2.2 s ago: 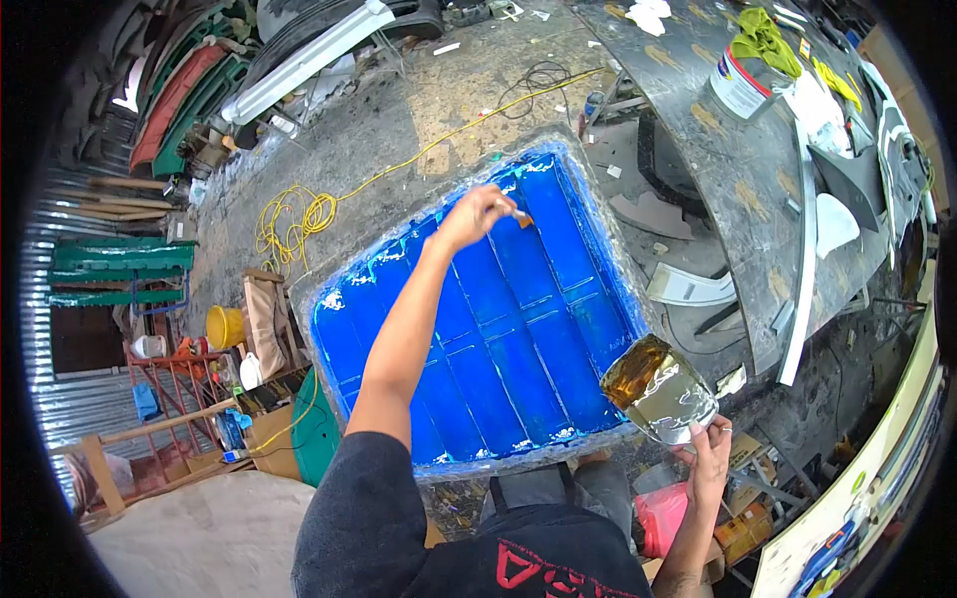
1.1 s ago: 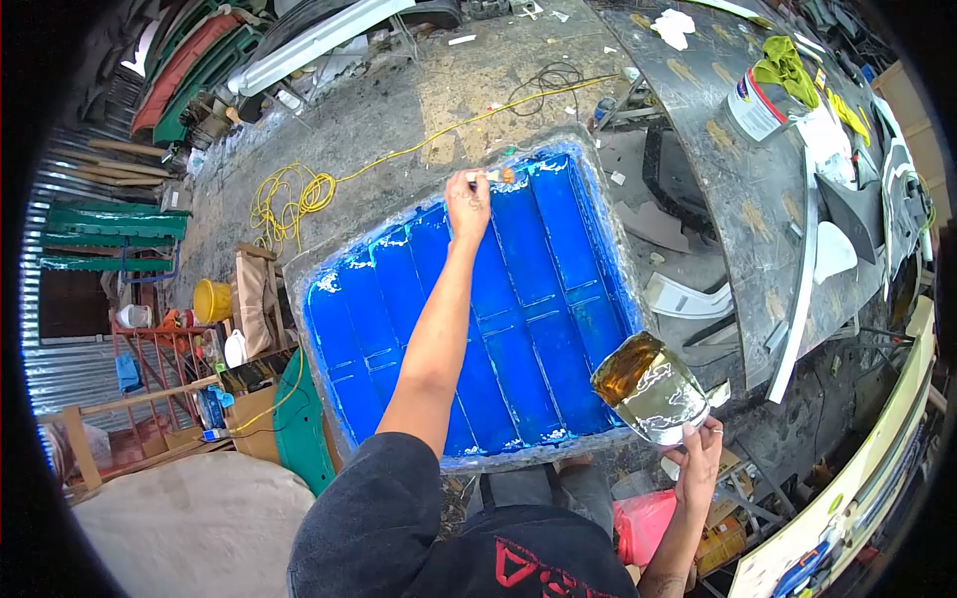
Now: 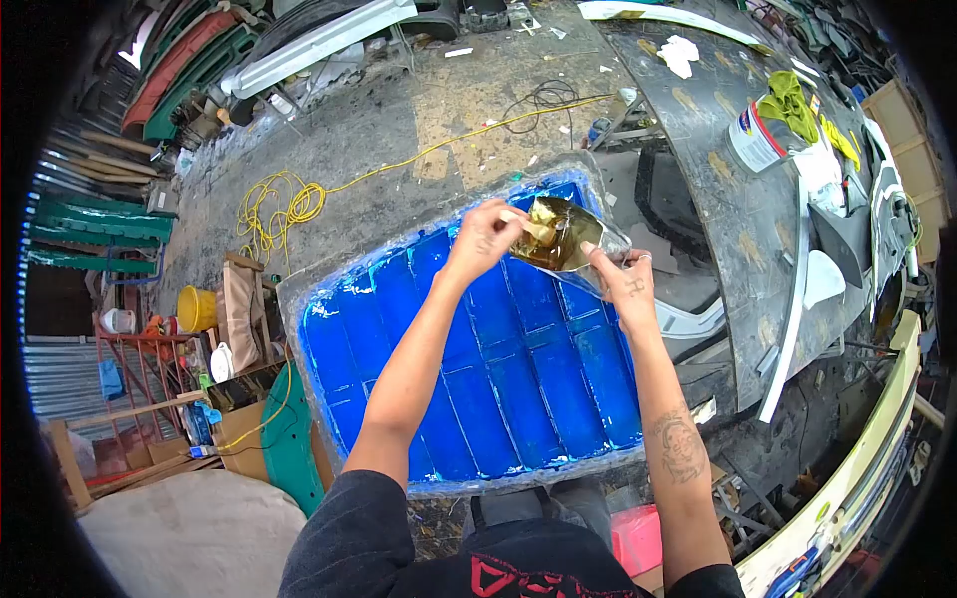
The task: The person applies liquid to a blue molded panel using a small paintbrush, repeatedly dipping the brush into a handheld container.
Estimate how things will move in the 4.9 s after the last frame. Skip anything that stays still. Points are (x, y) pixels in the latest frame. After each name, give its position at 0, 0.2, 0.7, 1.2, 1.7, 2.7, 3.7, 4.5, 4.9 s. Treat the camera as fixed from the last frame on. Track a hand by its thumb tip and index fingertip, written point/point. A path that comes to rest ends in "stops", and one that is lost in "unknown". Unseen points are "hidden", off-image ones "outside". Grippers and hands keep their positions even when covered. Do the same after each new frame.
small paintbrush: (525, 224) (502, 194) (519, 194) (497, 206) (483, 217) (557, 329) (478, 266) (476, 266) (455, 415)
clear plastic container of amber liquid: (568, 242) (569, 239) (609, 299) (639, 401) (655, 432) (670, 447) (662, 466) (596, 459) (568, 495)
left hand: (522, 223)/(522, 224) (480, 191)/(485, 191) (508, 189)/(508, 189) (488, 204)/(485, 205) (475, 213)/(473, 212) (550, 333)/(558, 327) (476, 276)/(477, 266) (472, 278)/(479, 270) (447, 418)/(453, 411)
right hand: (586, 249)/(617, 256) (592, 245)/(618, 255) (648, 321)/(659, 323) (681, 433)/(686, 422) (694, 467)/(699, 451) (709, 481)/(713, 463) (702, 497)/(709, 478) (630, 502)/(639, 489) (601, 535)/(611, 524)

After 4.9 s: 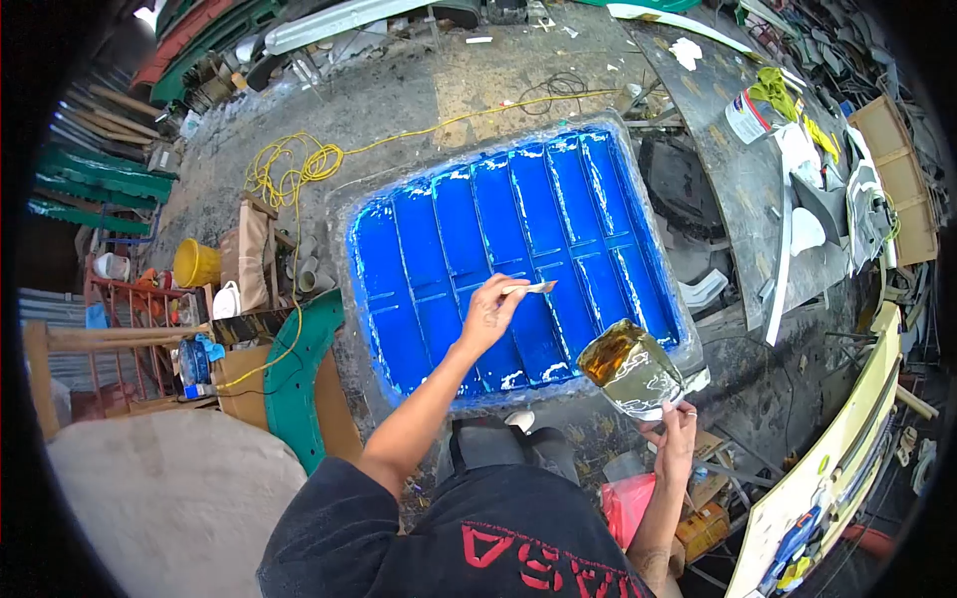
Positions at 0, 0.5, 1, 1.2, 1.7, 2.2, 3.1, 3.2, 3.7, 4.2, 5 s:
small paintbrush: (531, 287) (401, 407) (292, 379) (257, 338) (323, 309) (408, 257) (517, 142) (531, 166) (523, 168) (523, 172) (530, 198)
clear plastic container of amber liquid: (632, 371) (569, 446) (453, 445) (410, 424) (398, 362) (427, 310) (506, 303) (504, 316) (483, 387) (481, 440) (486, 454)
left hand: (523, 290)/(528, 284) (383, 418)/(388, 406) (269, 388)/(279, 377) (239, 344)/(248, 334) (307, 305)/(317, 299) (399, 240)/(406, 242) (519, 128)/(517, 132) (534, 150)/(532, 152) (533, 165)/(528, 164) (532, 159)/(525, 162) (538, 158)/(532, 156)
right hand: (671, 404)/(673, 401) (605, 470)/(616, 460) (480, 472)/(511, 461) (436, 464)/(466, 458) (405, 399)/(449, 399) (425, 341)/(467, 357) (492, 350)/(502, 363) (487, 366)/(498, 377) (462, 437)/(475, 445) (456, 489)/(468, 493) (466, 504)/(478, 504)

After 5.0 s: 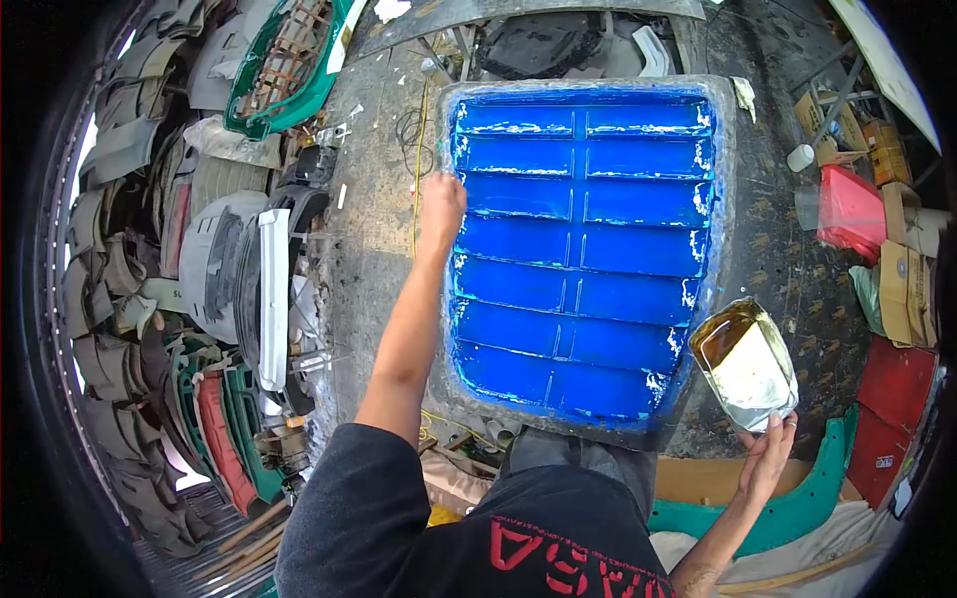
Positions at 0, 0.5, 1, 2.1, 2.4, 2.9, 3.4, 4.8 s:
small paintbrush: (504, 204) (523, 205) (511, 199) (543, 189) (553, 186) (513, 190) (532, 219) (557, 191)
clear plastic container of amber liquid: (743, 365) (742, 364) (740, 363) (722, 358) (729, 359) (724, 356) (647, 283) (729, 301)
left hand: (463, 184)/(460, 190) (507, 189)/(508, 195) (498, 181)/(495, 192) (485, 185)/(483, 188) (553, 192)/(556, 184) (501, 205)/(514, 190) (511, 215)/(519, 214) (555, 199)/(559, 187)
right hand: (778, 416)/(784, 399) (776, 414)/(782, 401) (773, 414)/(781, 399) (759, 410)/(769, 394) (765, 411)/(775, 395) (762, 405)/(773, 390) (677, 316)/(706, 302) (770, 348)/(777, 339)

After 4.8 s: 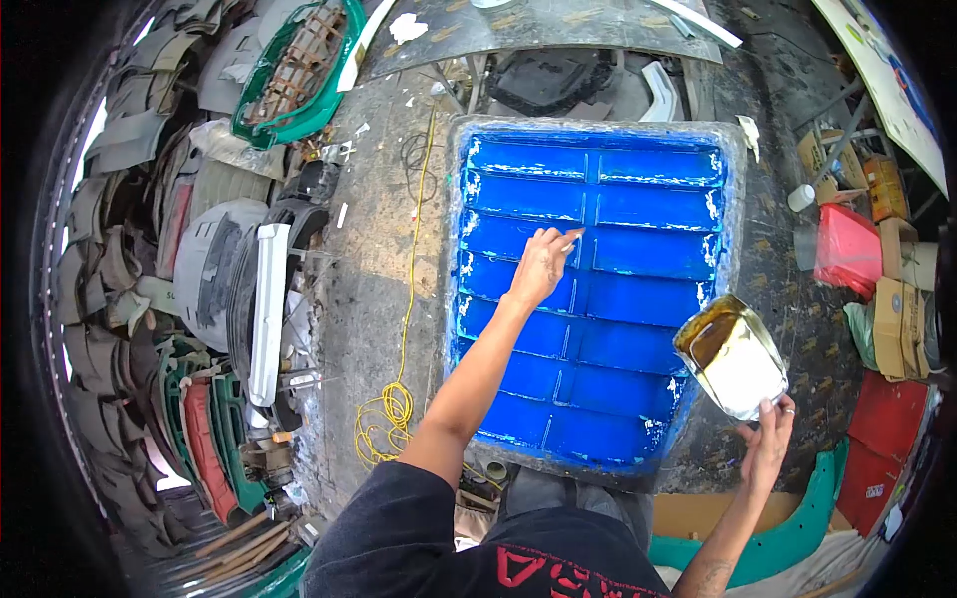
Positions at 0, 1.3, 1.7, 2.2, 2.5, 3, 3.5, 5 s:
small paintbrush: (568, 239) (444, 214) (466, 240) (457, 233) (458, 255) (464, 247) (551, 231) (471, 219)
clear plastic container of amber liquid: (731, 356) (723, 372) (715, 382) (709, 394) (705, 396) (705, 396) (710, 396) (650, 294)
left hand: (565, 247)/(570, 235) (438, 209)/(440, 213) (464, 247)/(471, 235) (453, 246)/(464, 237) (449, 270)/(464, 255) (452, 266)/(469, 251) (556, 232)/(554, 233) (472, 213)/(472, 221)
right hand: (768, 402)/(775, 392) (761, 421)/(770, 407) (750, 435)/(761, 421) (741, 445)/(755, 430) (735, 450)/(750, 432) (740, 446)/(754, 427) (742, 443)/(759, 424) (683, 327)/(705, 322)

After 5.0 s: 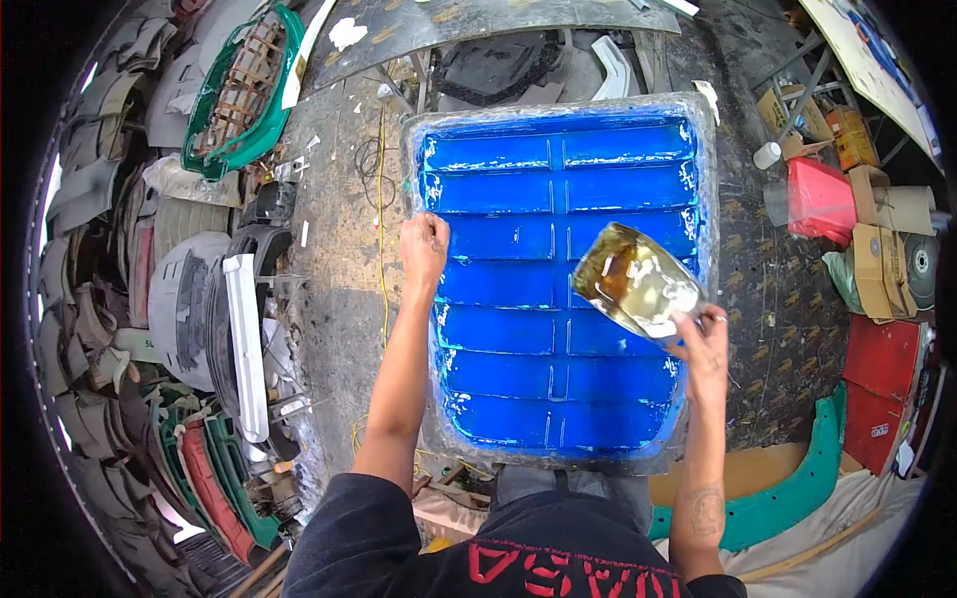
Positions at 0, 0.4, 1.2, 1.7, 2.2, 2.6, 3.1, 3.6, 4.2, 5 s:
small paintbrush: (437, 226) (538, 229) (508, 235) (465, 233) (428, 233) (525, 270) (451, 276) (490, 281) (550, 285) (479, 299)
clear plastic container of amber liquid: (637, 283) (723, 329) (753, 348) (753, 345) (767, 343) (743, 334) (697, 365) (717, 369) (757, 364) (598, 344)
left hand: (437, 219)/(437, 227) (537, 221)/(537, 225) (499, 217)/(505, 237) (482, 219)/(483, 232) (430, 234)/(434, 237) (523, 273)/(526, 267) (464, 291)/(457, 277) (481, 301)/(493, 283) (550, 299)/(554, 287) (465, 300)/(471, 297)
right hand: (676, 313)/(696, 303) (763, 371)/(769, 358) (795, 382)/(795, 366) (794, 378)/(795, 360) (808, 380)/(809, 365) (791, 369)/(794, 351) (747, 403)/(756, 383) (765, 408)/(773, 387) (801, 403)/(806, 386) (624, 366)/(654, 343)

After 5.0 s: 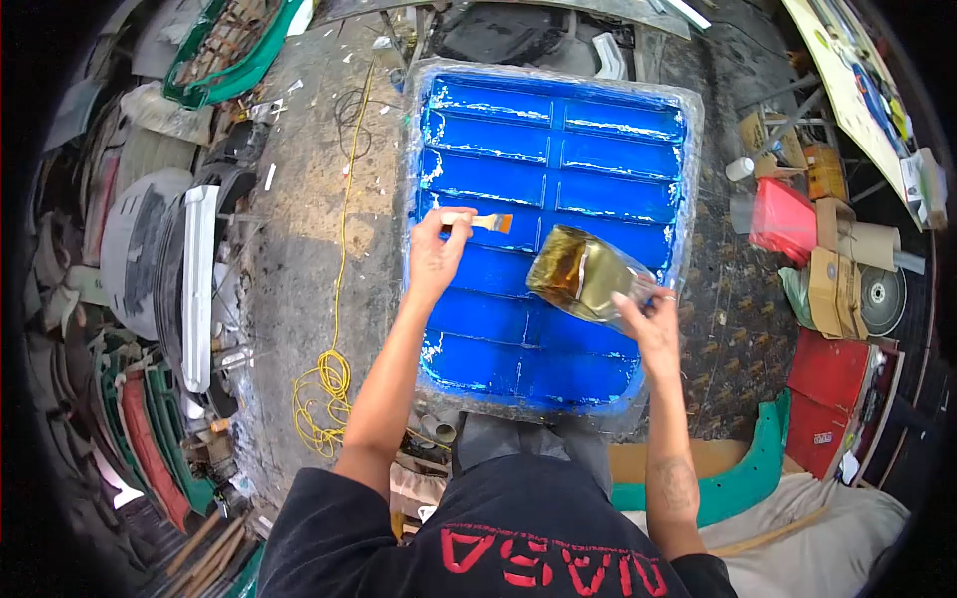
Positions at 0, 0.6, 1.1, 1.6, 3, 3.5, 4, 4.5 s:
small paintbrush: (480, 221) (443, 225) (425, 224) (408, 224) (525, 233) (475, 226) (424, 219) (529, 216)
clear plastic container of amber liquid: (591, 278) (537, 260) (629, 311) (670, 336) (702, 339) (698, 335) (670, 325) (669, 332)
left hand: (466, 220)/(472, 218) (423, 218)/(431, 218) (499, 235)/(494, 239) (391, 220)/(394, 222) (515, 217)/(511, 225) (461, 221)/(460, 231) (419, 210)/(422, 221) (528, 224)/(535, 215)
right hand: (617, 299)/(642, 285) (559, 274)/(592, 271) (670, 347)/(678, 340) (710, 373)/(716, 363) (742, 374)/(742, 359) (739, 369)/(741, 353) (715, 363)/(721, 348) (710, 374)/(718, 360)

